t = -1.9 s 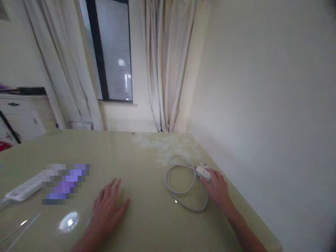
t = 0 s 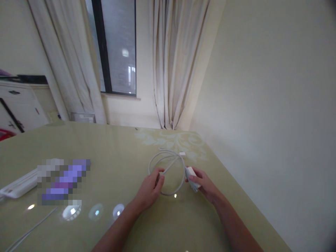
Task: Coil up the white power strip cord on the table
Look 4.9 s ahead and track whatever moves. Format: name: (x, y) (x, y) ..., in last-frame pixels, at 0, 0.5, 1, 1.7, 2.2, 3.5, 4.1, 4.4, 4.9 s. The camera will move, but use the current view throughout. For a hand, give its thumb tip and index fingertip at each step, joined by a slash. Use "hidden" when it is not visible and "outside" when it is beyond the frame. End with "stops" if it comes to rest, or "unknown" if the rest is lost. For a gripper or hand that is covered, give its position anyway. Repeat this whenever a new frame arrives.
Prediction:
white power strip with cord: (193, 179) (209, 178) (209, 177) (198, 178) (207, 184) (143, 188) (170, 204) (165, 227) (157, 206)
left hand: (164, 175)/(165, 173) (141, 158)/(137, 168) (145, 160)/(142, 171) (164, 176)/(155, 188) (159, 175)/(158, 178) (170, 147)/(164, 150) (192, 136)/(184, 147) (169, 151)/(170, 156) (163, 145)/(153, 156)
right hand: (189, 176)/(184, 171) (205, 180)/(199, 163) (204, 175)/(202, 172) (173, 154)/(174, 158) (224, 118)/(216, 124) unknown

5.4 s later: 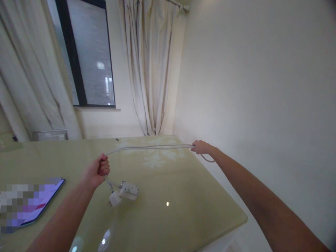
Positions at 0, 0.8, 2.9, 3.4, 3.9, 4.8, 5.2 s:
white power strip with cord: (129, 190) (158, 194) (215, 115) (208, 117) (202, 118) (208, 192) (199, 201)
left hand: (107, 155)/(102, 159) (126, 175)/(129, 172) (163, 155)/(164, 160) unknown
right hand: (192, 150)/(194, 151) (165, 158)/(166, 147) unknown

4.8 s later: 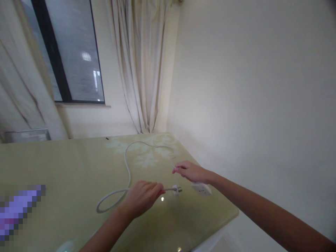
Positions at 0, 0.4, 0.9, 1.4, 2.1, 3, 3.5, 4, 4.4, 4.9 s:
white power strip with cord: (202, 188) (193, 198) (179, 216) (158, 226) (126, 226) (114, 217) (83, 193) (87, 190) (110, 183) (118, 172)
left hand: (163, 191)/(158, 193) (157, 186)/(153, 187) (153, 179)/(159, 167) (143, 186)/(149, 168) (142, 167)/(142, 165) (123, 167)/(129, 166) (57, 179)/(62, 170) (78, 153)/(80, 153) (118, 136)/(123, 134) (132, 150)/(135, 152)
right hand: (174, 169)/(173, 174) (162, 192)/(167, 192) (148, 198)/(148, 196) (158, 184)/(160, 169) (156, 168)/(149, 170) (169, 160)/(163, 162) (228, 137)/(225, 141) (219, 125)/(216, 127) (162, 137)/(160, 142) (142, 154)/(143, 160)

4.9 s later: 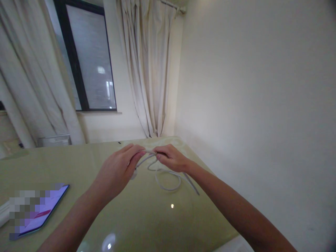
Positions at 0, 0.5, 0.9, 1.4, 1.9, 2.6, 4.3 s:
white power strip with cord: (132, 173) (156, 179) (147, 164) (165, 157) (169, 150) (178, 171) (121, 151)
left hand: (144, 152)/(146, 155) (142, 153)/(148, 151) (161, 176)/(152, 163) (161, 169)/(166, 158) (156, 168)/(155, 147) (170, 177)/(162, 154) (129, 157)/(127, 153)
right hand: (152, 156)/(153, 162) (157, 148)/(159, 159) (157, 137)/(158, 147) (164, 135)/(165, 144) (165, 133)/(170, 133) (163, 134)/(163, 137) (231, 130)/(228, 133)

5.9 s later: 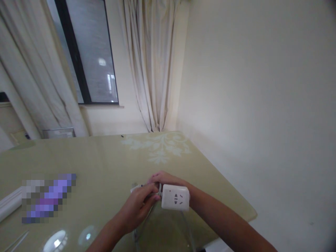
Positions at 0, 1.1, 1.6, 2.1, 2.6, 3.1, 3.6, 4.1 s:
white power strip with cord: (175, 198) (145, 174) (152, 170) (155, 185) (168, 183) (169, 183) (158, 174) (165, 177)
left hand: (158, 196)/(156, 202) (137, 183)/(135, 191) (144, 178)/(146, 178) (147, 179)/(145, 182) (135, 181)/(137, 179) (147, 182)/(148, 164) (142, 166)/(144, 166) (124, 164)/(124, 170)
right hand: (149, 189)/(150, 186) (190, 136)/(187, 142) (153, 166)/(146, 165) (146, 188)/(148, 183) (153, 171)/(155, 171) (153, 165)/(153, 163) (152, 181)/(151, 168) (163, 181)/(160, 172)

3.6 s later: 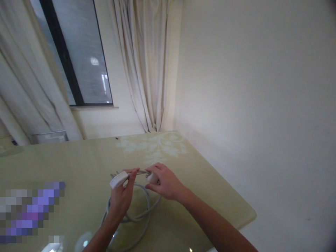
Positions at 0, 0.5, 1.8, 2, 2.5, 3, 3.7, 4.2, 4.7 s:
white power strip with cord: (153, 178) (161, 181) (168, 170) (170, 186) (151, 201) (146, 182) (154, 176) (160, 167) (188, 154)
left hand: (135, 171)/(138, 170) (116, 170)/(117, 175) (138, 174)/(139, 177) (142, 177)/(141, 178) (138, 172)/(136, 173) (134, 171)/(137, 178) (139, 178)/(143, 182) (132, 176)/(139, 175) (103, 169)/(107, 175)
right hand: (146, 186)/(146, 172) (159, 185)/(156, 175) (162, 169)/(164, 164) (158, 176)/(162, 177) (151, 190)/(146, 185) (147, 186)/(144, 177) (147, 182)/(150, 172) (160, 166)/(159, 164) (186, 153)/(191, 153)

